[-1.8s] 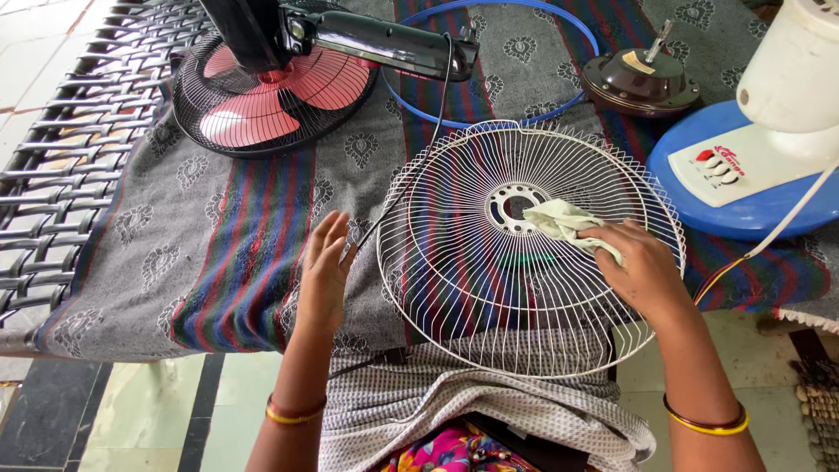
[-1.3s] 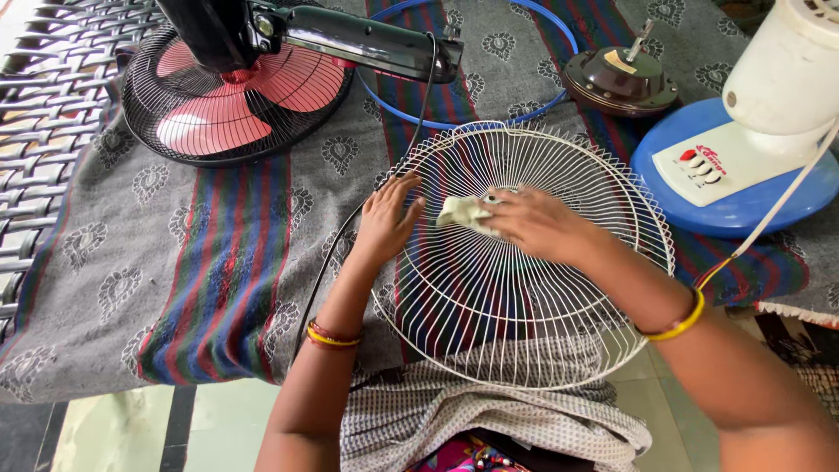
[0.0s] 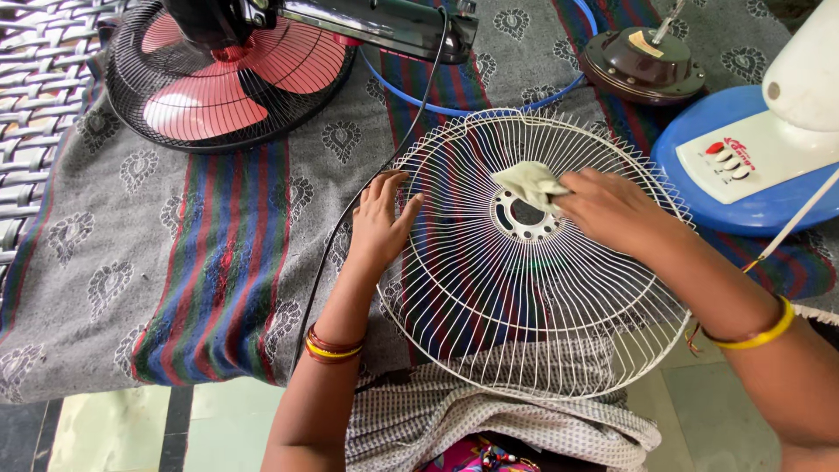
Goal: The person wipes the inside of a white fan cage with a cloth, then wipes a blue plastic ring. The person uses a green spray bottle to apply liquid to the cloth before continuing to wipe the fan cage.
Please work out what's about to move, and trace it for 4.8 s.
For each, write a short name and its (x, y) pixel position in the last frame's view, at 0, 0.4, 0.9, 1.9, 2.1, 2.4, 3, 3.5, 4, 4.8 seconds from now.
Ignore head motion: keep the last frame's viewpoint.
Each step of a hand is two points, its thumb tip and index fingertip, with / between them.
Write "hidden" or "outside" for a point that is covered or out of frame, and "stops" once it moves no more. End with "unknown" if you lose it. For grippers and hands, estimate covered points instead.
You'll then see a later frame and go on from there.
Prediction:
off-white cloth: (530, 184) (523, 176) (532, 214) (551, 222) (532, 192) (493, 213) (515, 209) (520, 215) (453, 214) (538, 125)
left hand: (421, 197)/(404, 174) (422, 198)/(407, 174) (423, 198)/(409, 178) (421, 199)/(409, 177) (421, 200)/(409, 178) (419, 200)/(407, 178) (423, 201)/(409, 179) (421, 199)/(408, 179) (401, 188)/(390, 175) (408, 190)/(381, 173)
right hand: (559, 217)/(562, 210) (555, 209)/(551, 199) (556, 247)/(548, 240) (554, 212)/(539, 203) (539, 198)/(531, 174) (512, 233)/(514, 216) (525, 219)/(516, 209) (520, 221)/(520, 212) (470, 195)/(463, 190) (560, 125)/(558, 123)

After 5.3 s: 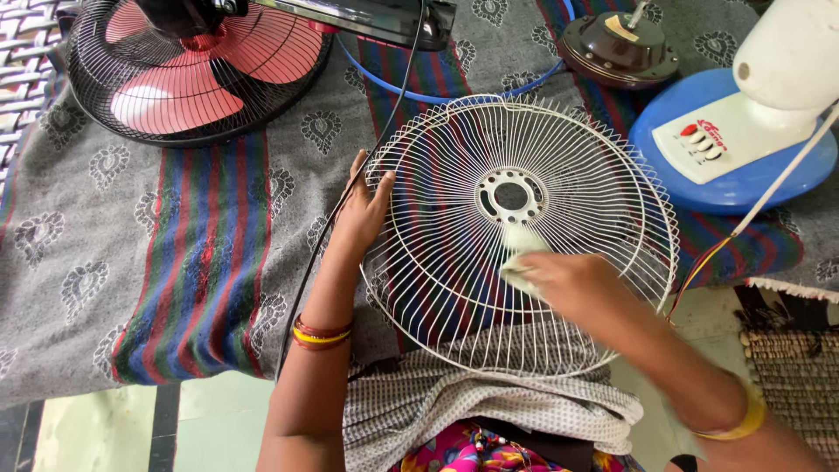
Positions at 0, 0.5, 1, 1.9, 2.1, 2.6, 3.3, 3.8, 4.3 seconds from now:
white wire fan cage: (511, 203) (514, 204) (510, 208) (510, 211) (510, 211) (510, 211) (513, 224) (512, 219) (512, 218)
off-white cloth: (524, 256) (493, 277) (455, 284) (649, 270) (581, 212) (492, 307) (461, 113) (444, 106) (380, 177)
left hand: (391, 174)/(360, 151) (386, 173)/(361, 152) (381, 175)/(359, 155) (466, 395)/(468, 395) (489, 452)/(492, 437) (392, 309)/(395, 290) (378, 164)/(371, 169) (365, 154)/(360, 154) (362, 153)/(363, 151)
right hand: (538, 279)/(526, 263) (515, 309)/(514, 281) (477, 308)/(453, 296) (691, 247)/(675, 259) (634, 223)/(610, 213) (525, 305)/(492, 302) (477, 117)/(467, 101) (462, 127)/(459, 112) (397, 194)/(379, 187)

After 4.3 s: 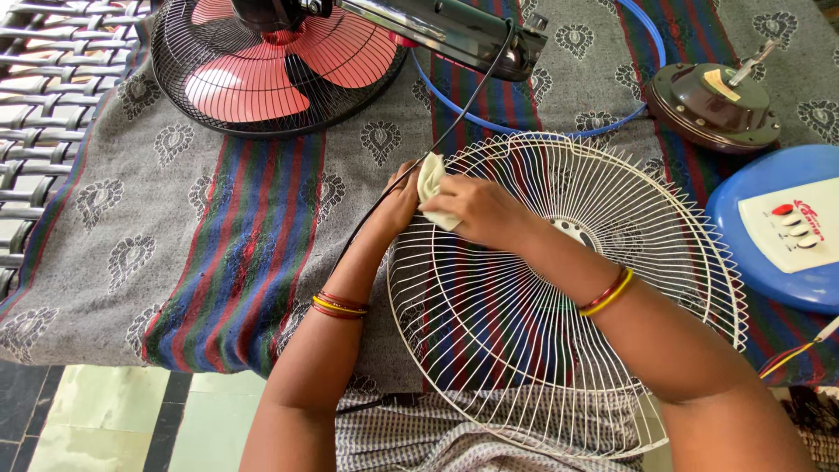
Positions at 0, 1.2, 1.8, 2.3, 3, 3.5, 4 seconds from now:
off-white cloth: (435, 191) (444, 142) (531, 140) (518, 241) (431, 294) (600, 125) (587, 137)
left hand: (421, 163)/(420, 159) (402, 150)/(417, 156) (401, 151)/(403, 138) (413, 161)/(424, 153) (413, 159)/(429, 155) (417, 156)/(439, 157) (416, 155)/(437, 158)
right hand: (450, 212)/(433, 202) (484, 155)/(464, 150) (569, 163)/(557, 150) (548, 222)/(534, 222) (488, 302)/(471, 303) (596, 168)/(591, 143) (617, 166)/(610, 154)

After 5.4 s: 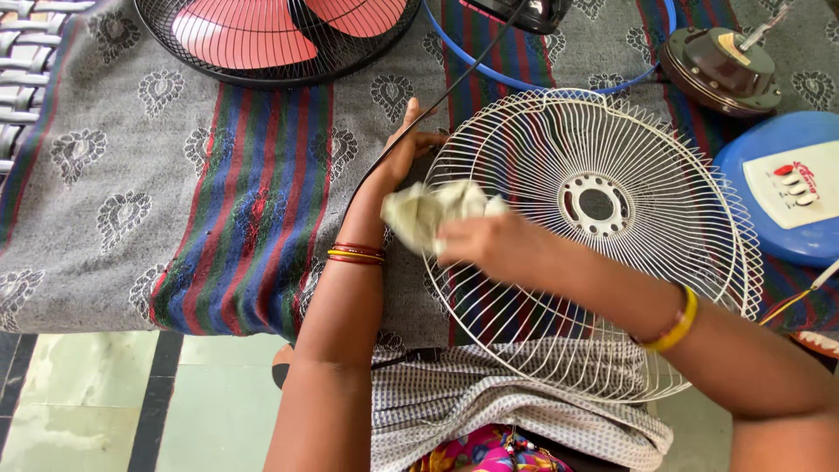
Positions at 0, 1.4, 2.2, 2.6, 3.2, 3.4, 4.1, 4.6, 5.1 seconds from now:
white wire fan cage: (595, 212) (586, 212) (553, 191) (514, 183) (543, 182) (572, 201) (597, 218) stops
off-white cloth: (433, 214) (597, 226) (715, 269) (691, 288) outside outside (768, 279) (608, 270) (690, 269)
green-handled screwdriver: (636, 258) (636, 258) (636, 258) (636, 258) (806, 294) outside outside (564, 172) (772, 208)
left hand: (412, 99)/(441, 118) (440, 113)/(450, 131) (433, 112)/(420, 122) (387, 97)/(377, 121) (425, 115)/(410, 130) (453, 142)/(434, 153) (690, 286)/(700, 248) (527, 108)/(573, 118) (626, 191)/(644, 192)
right hand: (462, 251)/(446, 258) (642, 255)/(614, 240) (792, 263)/(763, 250) (711, 282)/(693, 245) (795, 316)/(792, 305) (820, 324)/(817, 307) (820, 265)/outside (596, 249)/(617, 181) (766, 251)/(784, 243)

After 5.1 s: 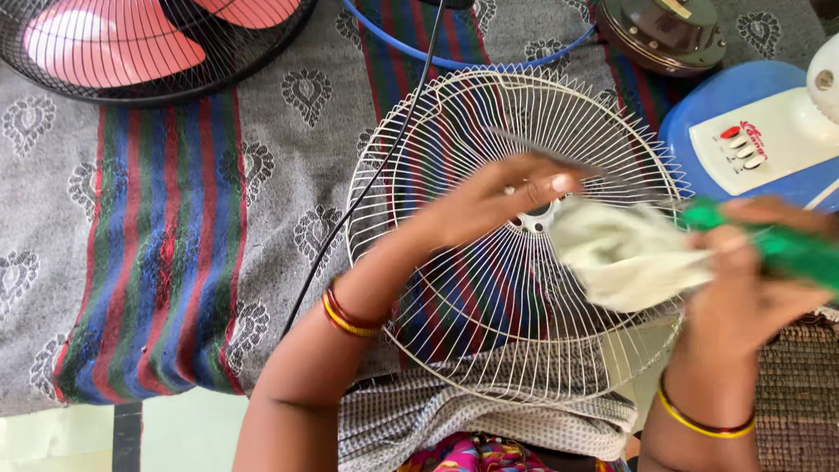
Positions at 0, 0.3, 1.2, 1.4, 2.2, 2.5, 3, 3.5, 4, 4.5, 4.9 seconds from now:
off-white cloth: (627, 253) (659, 246) (607, 265) (603, 263) (597, 258) (590, 256) (659, 211) (590, 167) (603, 170) (615, 169) (624, 161)
green-handled screwdriver: (688, 210) (695, 184) (623, 248) (612, 245) (603, 244) (596, 238) (704, 121) (684, 136) stops
left hand: (549, 177)/(574, 169) (474, 122)/(473, 109) (469, 129)/(470, 120) (470, 129)/(471, 119) (475, 131)/(475, 122) (473, 130)/(474, 120) (472, 131)/(473, 120) (473, 131)/(472, 119) (475, 132)/(476, 115) (599, 284)/(604, 262) (582, 277)/(581, 270)
right hand: (701, 229)/(720, 218) (729, 187)/(730, 188) (630, 259)/(652, 260) (616, 256)/(638, 258) (601, 256)/(622, 254) (600, 256)/(616, 252) (703, 167)/(740, 138) (567, 224)/(580, 171) (552, 267)/(613, 191) (558, 247)/(644, 164) (545, 273)/(602, 183)

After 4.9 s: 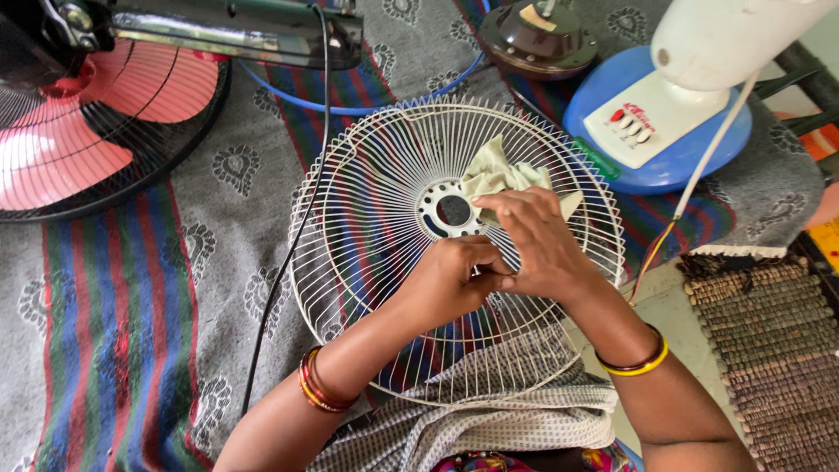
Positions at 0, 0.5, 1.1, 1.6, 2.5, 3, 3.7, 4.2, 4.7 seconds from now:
off-white cloth: (505, 177) (506, 174) (475, 139) (413, 125) (459, 90) (416, 105) (366, 202) (336, 190) (289, 189)
left hand: (506, 285)/(503, 280) (449, 203)/(449, 200) (370, 163)/(370, 154) (354, 162)/(349, 161) (314, 144)/(324, 145) (316, 150)/(322, 146) (350, 191)/(348, 170) (326, 187)/(316, 166) (294, 178)/(276, 176)
right hand: (473, 290)/(489, 201) (493, 218)/(505, 169) (458, 159)/(448, 137) (420, 131)/(407, 123) (457, 107)/(450, 91) (427, 121)/(422, 113) (374, 155)/(373, 150) (396, 144)/(395, 139) (392, 145)/(390, 138)

